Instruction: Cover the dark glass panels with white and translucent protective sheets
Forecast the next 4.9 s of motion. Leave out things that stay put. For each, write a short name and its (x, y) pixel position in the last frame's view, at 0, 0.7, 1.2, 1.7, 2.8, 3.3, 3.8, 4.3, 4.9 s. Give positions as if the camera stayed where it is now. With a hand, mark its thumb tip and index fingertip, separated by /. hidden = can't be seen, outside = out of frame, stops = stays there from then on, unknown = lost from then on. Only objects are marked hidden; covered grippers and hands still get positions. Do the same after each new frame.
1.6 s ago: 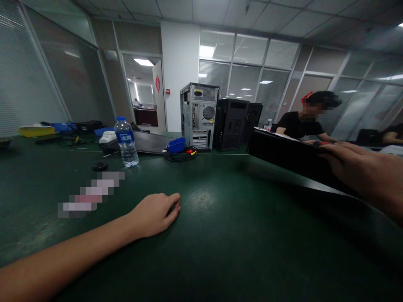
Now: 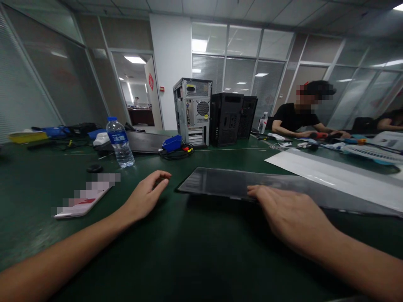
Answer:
dark glass panel: hidden (215, 186) (215, 188) (210, 183) (206, 181) stops
glossy translucent sheet: (337, 178) (337, 178) (337, 178) hidden (243, 177) (214, 179) stops
left hand: (169, 178)/(172, 176) (171, 193)/(168, 181) (174, 219)/(181, 189) (175, 207)/(179, 185) unknown

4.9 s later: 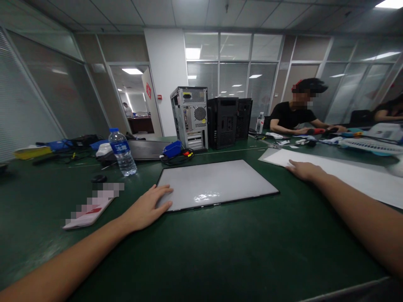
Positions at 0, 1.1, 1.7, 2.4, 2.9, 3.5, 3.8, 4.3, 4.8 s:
frosted translucent sheet: hidden (249, 174) (224, 177) (213, 181) stops
glossy translucent sheet: hidden (337, 174) (337, 174) (337, 174) (337, 174) (337, 174) (342, 176) (342, 178) (265, 175)
left hand: (172, 202)/(174, 190) (172, 201)/(174, 191) (172, 200)/(173, 190) (168, 201)/(171, 187) (167, 199)/(169, 189) (166, 195)/(168, 184) (166, 195)/(168, 183) (165, 193)/(168, 185) (169, 198)/(171, 193)

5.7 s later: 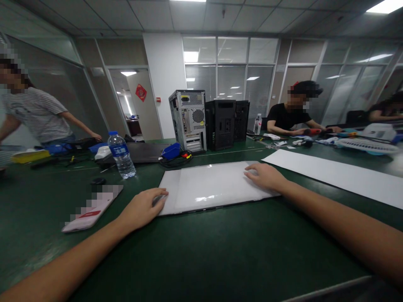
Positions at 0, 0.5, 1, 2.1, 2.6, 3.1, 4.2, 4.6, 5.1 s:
glossy translucent sheet: (224, 183) (215, 185) (212, 185) (212, 185) hidden hidden hidden hidden hidden
opaque white sheet: (336, 174) (336, 174) (336, 176) (251, 176) (212, 190) (213, 186) (211, 185) stops
left hand: (166, 199)/(169, 193) (167, 199)/(169, 192) (160, 201)/(168, 192) (168, 199)/(168, 193) (166, 195)/(167, 189) (167, 195)/(168, 189) (172, 212)/(174, 192) (168, 211)/(174, 193) (168, 211)/(175, 196)
right hand: (246, 174)/(246, 171) (242, 177)/(241, 175) (274, 165)/(278, 159) (254, 171)/(259, 169) (247, 176)/(245, 174) (245, 179)/(247, 177) (241, 183)/(240, 178) (239, 209)/(225, 189) (234, 208)/(224, 195)

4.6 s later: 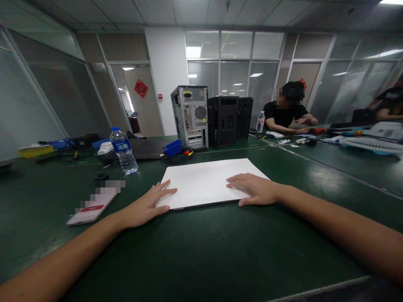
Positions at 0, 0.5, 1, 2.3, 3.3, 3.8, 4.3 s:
left hand: (170, 207)/(176, 189) (170, 207)/(177, 192) (165, 209)/(173, 183) (159, 216)/(169, 198) (164, 195)/(168, 180) (173, 198)/(163, 184) (169, 198)/(158, 185)
right hand: (241, 206)/(227, 186) (236, 205)/(226, 192) (241, 193)/(227, 190) (236, 206)/(223, 188) (248, 164)/(248, 162) (246, 159)/(251, 162) (245, 159)/(244, 164)

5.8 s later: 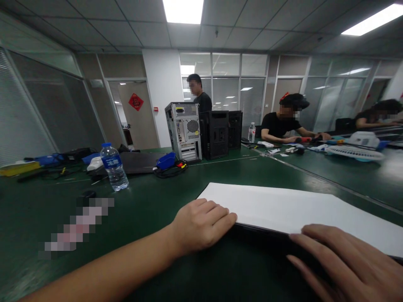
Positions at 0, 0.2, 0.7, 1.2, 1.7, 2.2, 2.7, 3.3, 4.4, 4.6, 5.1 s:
dark glass panel: (280, 239) (287, 238) (305, 182) (312, 171) (297, 180) (274, 196) (203, 197) (202, 197) (202, 197) (202, 197) hidden
opaque white sheet: (283, 211) (293, 212) (294, 168) (301, 171) (309, 174) (318, 178) (318, 178) hidden (237, 185) (223, 190) (202, 198)
left hand: (232, 220)/(235, 215) (238, 222)/(243, 215) (167, 230)/(177, 223) (155, 219)/(156, 215) (156, 219)/(157, 214) (155, 217)/(157, 205) (152, 213)/(158, 201) (154, 216)/(159, 203) stops
right hand: (304, 265)/(288, 239) (325, 259)/(304, 237) (316, 182)/(311, 173) (318, 169)/(314, 164) unknown

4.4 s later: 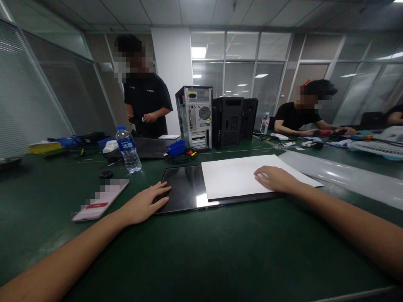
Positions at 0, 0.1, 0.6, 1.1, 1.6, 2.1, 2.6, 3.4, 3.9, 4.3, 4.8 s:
frosted translucent sheet: hidden hidden hidden hidden hidden (355, 182) (355, 182) (355, 182) (353, 182) (352, 183) (341, 177)
glossy translucent sheet: (346, 177) (346, 177) (346, 177) (354, 180) (333, 176) (239, 183) (223, 184) (215, 183) stops
opaque white sheet: (250, 175) (236, 179) (215, 185) stops
left hand: (169, 198)/(172, 187) (169, 198)/(172, 187) (168, 199)/(171, 185) (168, 199)/(170, 186) (167, 199)/(169, 186) (167, 199)/(169, 186) (167, 199)/(169, 186) (167, 201)/(169, 186) (168, 210)/(171, 186) stops
right hand: (254, 177)/(254, 175) (251, 176)/(249, 176) (250, 180)/(248, 179) (296, 168)/(303, 168) (281, 160)/(284, 158) (255, 179)/(250, 172) (259, 175)/(256, 174) (255, 180)/(249, 177) unknown

